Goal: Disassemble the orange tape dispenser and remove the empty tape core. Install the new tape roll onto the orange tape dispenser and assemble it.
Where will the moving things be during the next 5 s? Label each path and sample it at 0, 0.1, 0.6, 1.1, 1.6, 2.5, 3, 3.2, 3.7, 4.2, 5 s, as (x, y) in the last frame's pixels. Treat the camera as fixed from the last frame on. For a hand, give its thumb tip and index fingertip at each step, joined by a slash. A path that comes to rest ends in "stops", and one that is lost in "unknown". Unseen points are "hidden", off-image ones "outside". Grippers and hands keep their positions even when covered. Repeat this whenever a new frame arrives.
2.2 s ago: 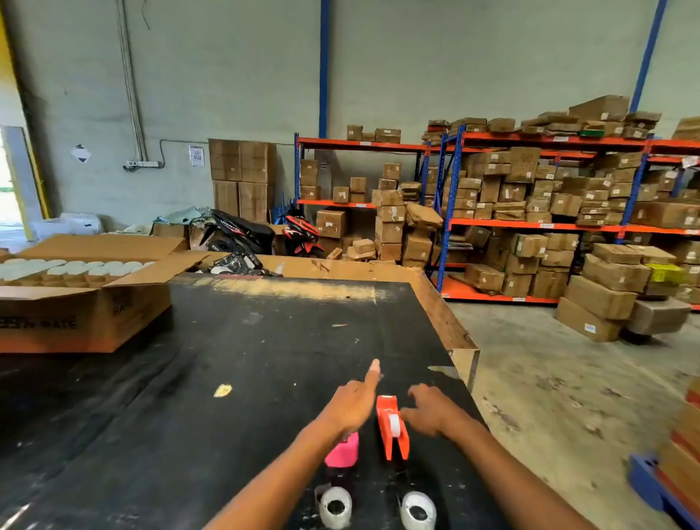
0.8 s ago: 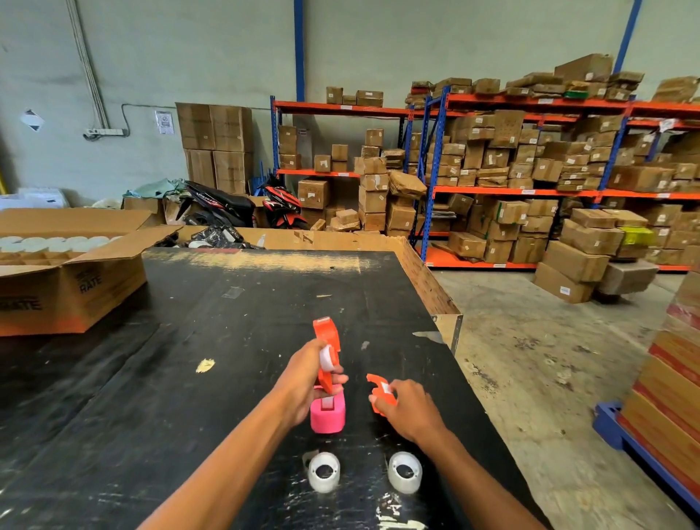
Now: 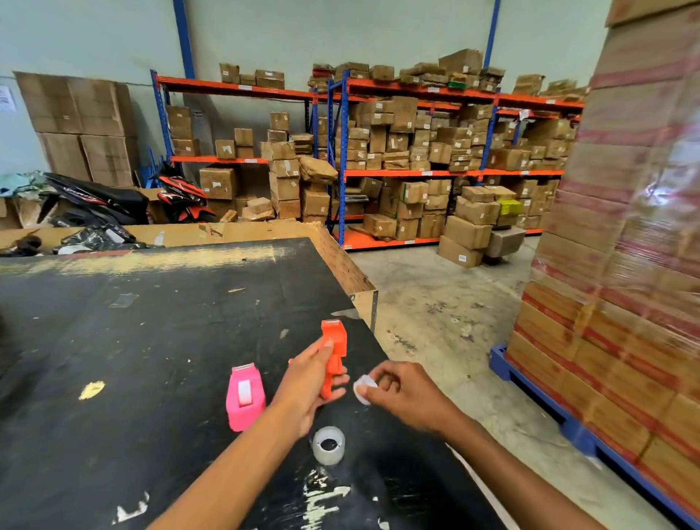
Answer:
orange tape dispenser body: (332, 353) (325, 357) (262, 369) (221, 372) (226, 374) (231, 370) (221, 357) (220, 355) (221, 340) (227, 333) (216, 335)
orange dispenser side plate: (302, 380) (302, 380) (303, 383) (304, 386) (305, 388) (254, 366) (242, 351) (236, 351) (236, 347) (245, 337) (228, 352)
empty white tape core: (364, 389) (373, 424) (372, 426) stops
clear tape roll: (328, 445) (328, 445) (319, 435) (236, 377) (235, 386) (238, 378) (229, 370) (227, 368) (222, 358) (231, 343) (217, 355)
left hand: (331, 340)/(342, 339) (321, 342)/(334, 347) (253, 349)/(277, 370) (222, 368)/(237, 374) (224, 372)/(236, 377) (226, 367)/(242, 372) (218, 354)/(239, 345) (216, 349)/(238, 342) (214, 339)/(226, 318) (219, 323)/(232, 306) (208, 327)/(216, 306)
right hand: (358, 386)/(367, 386) (365, 423)/(380, 419) (317, 443)/(328, 431) (238, 373)/(234, 372) (287, 357)/(294, 371) (249, 365)/(246, 348) (246, 347)/(230, 364) (240, 346)/(224, 368) (234, 320)/(232, 295) (251, 302)/(226, 321) (215, 339)/(218, 336)

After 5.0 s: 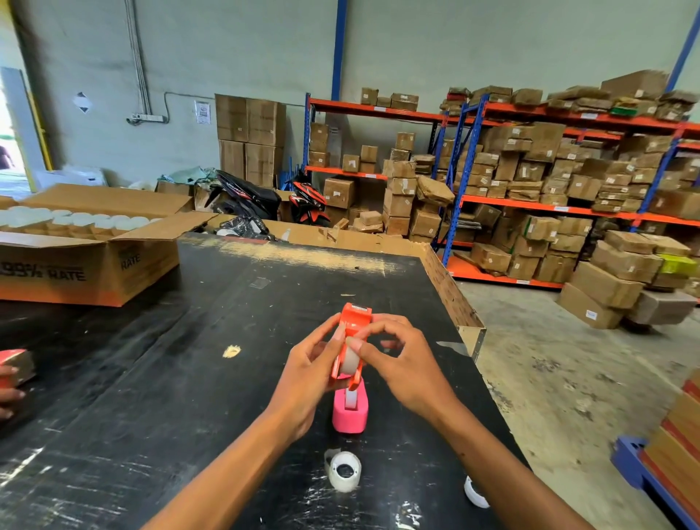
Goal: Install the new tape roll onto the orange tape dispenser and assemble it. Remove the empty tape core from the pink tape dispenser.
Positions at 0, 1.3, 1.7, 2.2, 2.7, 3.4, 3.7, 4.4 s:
orange tape dispenser body: (350, 339) (364, 359) (362, 357) (375, 362) (414, 378) (415, 396) (403, 399) (403, 399)
orange dispenser side plate: (360, 358) (371, 370) (367, 369) (383, 371) (424, 395) (426, 409) (417, 409) (417, 409)
clear tape roll: (350, 358) (354, 375) (350, 376) (368, 375) (413, 382) (415, 401) stops
left hand: (346, 330)/(353, 311) (365, 363)/(369, 331) (358, 363)/(365, 331) (377, 357)/(373, 333) (407, 345)/(417, 380) (408, 377)/(416, 404) (356, 387)/(350, 360) (360, 419)/(355, 390)
right hand: (350, 343)/(353, 340) (374, 314)/(374, 322) (371, 320)/(371, 330) (386, 314)/(378, 328) (417, 367)/(402, 382) (421, 381)/(417, 404) (386, 362)/(385, 376) (348, 391)/(363, 403)

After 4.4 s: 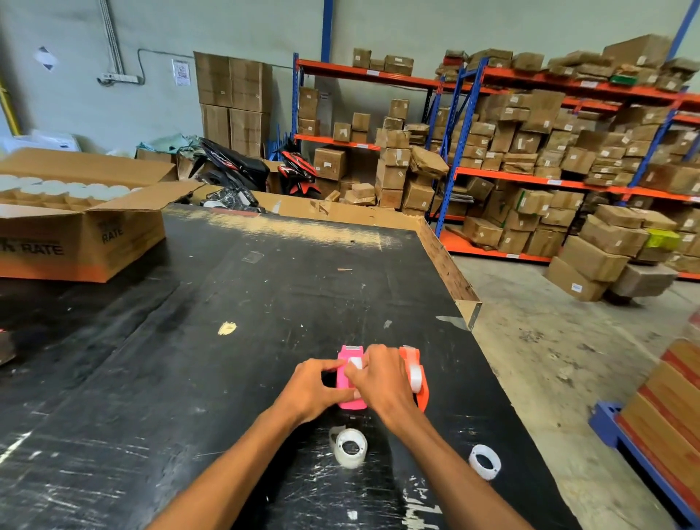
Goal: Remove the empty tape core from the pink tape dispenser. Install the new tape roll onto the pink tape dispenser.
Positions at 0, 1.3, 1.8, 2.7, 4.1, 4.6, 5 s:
empty white tape core: (354, 365) (416, 429) (416, 442) (416, 465) stops
clear tape roll: (350, 448) (350, 448) (348, 446) (333, 386) (353, 357) (355, 365) (355, 372)
small clear dispenser spindle: hidden (358, 382) (334, 394) (321, 389) hidden hidden hidden
left hand: (365, 396)/(358, 367) (365, 372)/(372, 371) (334, 387)/(343, 382) (322, 389)/(328, 377) (344, 362)/(346, 351) (338, 366)/(351, 358) (339, 368)/(351, 366)
right hand: (351, 368)/(367, 380) (407, 445)/(420, 444) (340, 456)/(353, 419) (328, 407)/(337, 361) (349, 360)/(365, 327) (354, 365)/(353, 357) (349, 375)/(357, 367)

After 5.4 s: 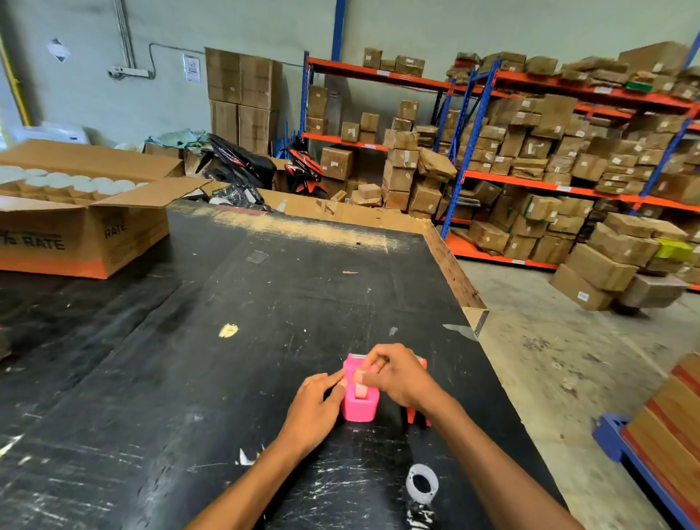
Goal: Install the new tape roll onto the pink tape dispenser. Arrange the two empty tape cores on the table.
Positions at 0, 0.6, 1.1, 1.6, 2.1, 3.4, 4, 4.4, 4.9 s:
empty white tape core: (494, 482) (494, 482) (494, 482) (494, 482) (494, 482) (494, 482) (496, 486) (430, 460) (311, 397)
empty white tape core: (421, 483) (421, 483) (421, 483) (421, 483) (421, 483) (421, 483) (421, 478) (370, 452) (270, 390)
left hand: (345, 380)/(352, 366) (342, 380)/(349, 364) (345, 379)/(353, 359) (353, 389)/(360, 363) (355, 390)/(358, 365) (363, 381)/(354, 345) (456, 495)/(437, 454) (384, 465)/(373, 455) (273, 394)/(283, 376)
right hand: (356, 378)/(361, 373) (357, 380)/(363, 374) (378, 353)/(363, 351) (370, 348)/(363, 353) (367, 347)/(359, 350) (392, 342)/(380, 343) (483, 479)/(474, 445) (416, 461)/(411, 437) (307, 398)/(297, 366)

